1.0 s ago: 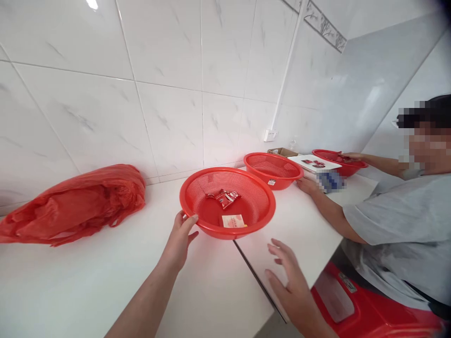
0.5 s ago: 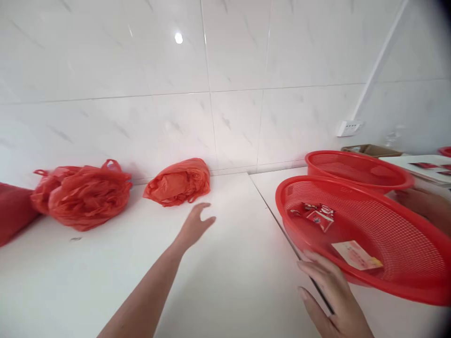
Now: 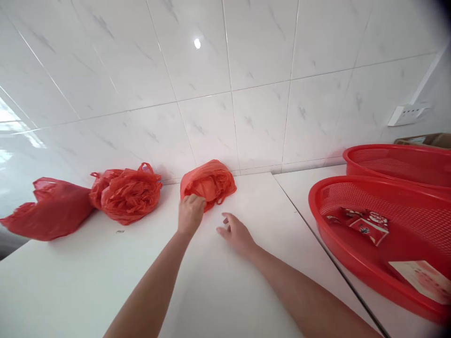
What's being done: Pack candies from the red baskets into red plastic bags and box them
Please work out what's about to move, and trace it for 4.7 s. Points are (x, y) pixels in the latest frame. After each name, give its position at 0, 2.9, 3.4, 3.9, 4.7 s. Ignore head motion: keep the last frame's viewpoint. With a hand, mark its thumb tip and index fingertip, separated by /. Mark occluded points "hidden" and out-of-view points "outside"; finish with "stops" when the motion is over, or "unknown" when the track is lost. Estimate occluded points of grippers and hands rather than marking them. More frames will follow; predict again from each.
red bag stuffed with plastic bags: (208, 184) (199, 187) stops
small red plastic bag: hidden (261, 213) (245, 218) (249, 210) (248, 220)
left hand: (200, 200)/(202, 201) (252, 219)/(240, 206) (230, 209)/(229, 215) (223, 207)/(227, 211) (231, 214)/(228, 202)

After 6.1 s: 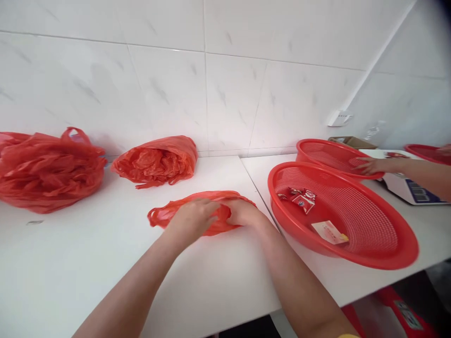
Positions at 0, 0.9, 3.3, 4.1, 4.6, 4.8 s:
small red plastic bag: (208, 212) (215, 210) (215, 218) (210, 219) stops
bunch of candy packets with a pale sachet: (317, 217) (317, 217) (297, 188) (206, 212) stops
left hand: (213, 219)/(215, 217) (194, 199)/(187, 183) (185, 204)/(186, 201) stops
right hand: (228, 216)/(220, 209) (220, 212)/(222, 200) (301, 189)/(302, 188) (243, 174)/(245, 173) unknown

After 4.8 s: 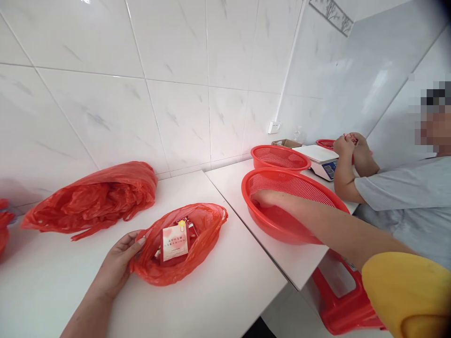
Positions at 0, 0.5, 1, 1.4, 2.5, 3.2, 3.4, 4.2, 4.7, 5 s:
small red plastic bag: (180, 246) (181, 247) (177, 250) (177, 241) (160, 232) (175, 230) (176, 232) (182, 245) (180, 253) (186, 249)
small red wrapped candy: hidden (218, 187) (199, 224) (196, 222) hidden hidden hidden hidden hidden hidden
left hand: (146, 241)/(147, 234) (143, 243)/(144, 237) (143, 242)/(144, 238) (124, 227)/(119, 224) (137, 258)/(119, 227) (143, 223)/(145, 219) (146, 225)/(146, 221) (148, 227)/(151, 228) (159, 223)/(167, 219) (176, 230)/(161, 212)

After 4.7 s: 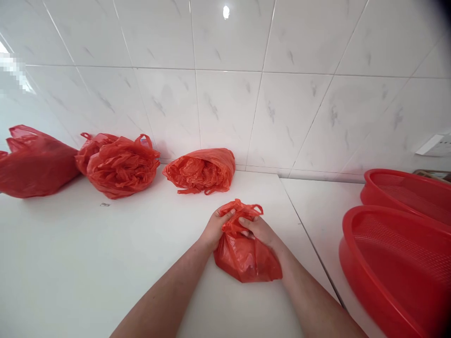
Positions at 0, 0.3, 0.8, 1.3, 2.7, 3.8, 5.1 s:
small red plastic bag: (246, 252) (251, 251) (247, 250) (248, 249) (243, 223) (242, 228) (241, 233)
left hand: (236, 211)/(241, 210) (247, 226)/(238, 201) (229, 215)/(228, 210) (234, 220)/(236, 217) (204, 201)/(204, 202) (227, 208)/(233, 201) (230, 210)/(230, 208)
right hand: (239, 217)/(236, 220) (248, 208)/(247, 216) (252, 213)/(250, 220) (248, 220)/(245, 220) (278, 201)/(280, 201) (253, 210)/(248, 208) (253, 207)/(247, 200)

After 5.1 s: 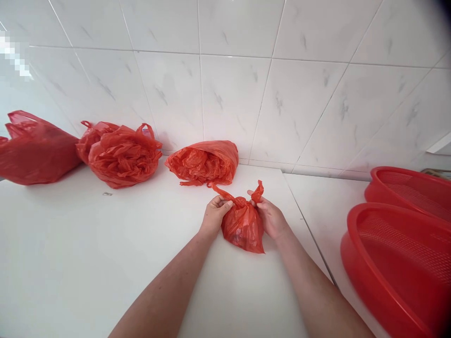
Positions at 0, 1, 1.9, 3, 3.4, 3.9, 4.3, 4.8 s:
small red plastic bag: (243, 225) (240, 236) (244, 239) (244, 236) (245, 239) (247, 241) (246, 242) (250, 236)
left hand: (233, 202)/(233, 201) (234, 203)/(228, 202) (240, 203)/(238, 210) (239, 203)/(243, 205) (243, 208)/(245, 208) (243, 215)/(248, 211) (244, 209)/(242, 216) (247, 213)/(238, 215)
right hand: (257, 200)/(250, 193) (241, 209)/(236, 204) (245, 209)/(250, 214) (248, 211)/(246, 206) (251, 206)/(246, 207) (248, 212)/(250, 209) (246, 216)/(246, 209) (258, 205)/(258, 201)

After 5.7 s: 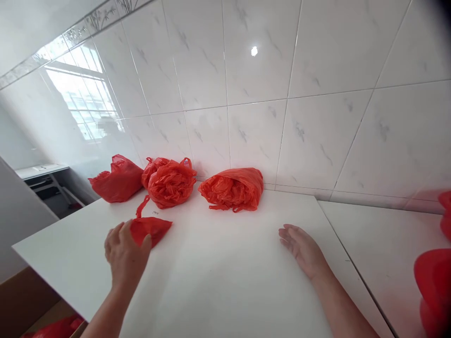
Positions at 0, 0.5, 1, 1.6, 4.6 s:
red bag stuffed with plastic bags: (233, 189) (235, 188) (236, 206) (234, 192) (235, 189)
small red plastic bag: (149, 230) (127, 230) stops
small red plastic bag: hidden hidden hidden (255, 216) (263, 231)
left hand: (149, 232)/(134, 218) (221, 190)/(224, 187) (245, 232)/(246, 219) (235, 211)/(232, 192) (237, 224)/(234, 215)
right hand: (288, 227)/(284, 226) (264, 240)/(260, 239) (257, 229)/(259, 212) (267, 217)/(264, 213) unknown

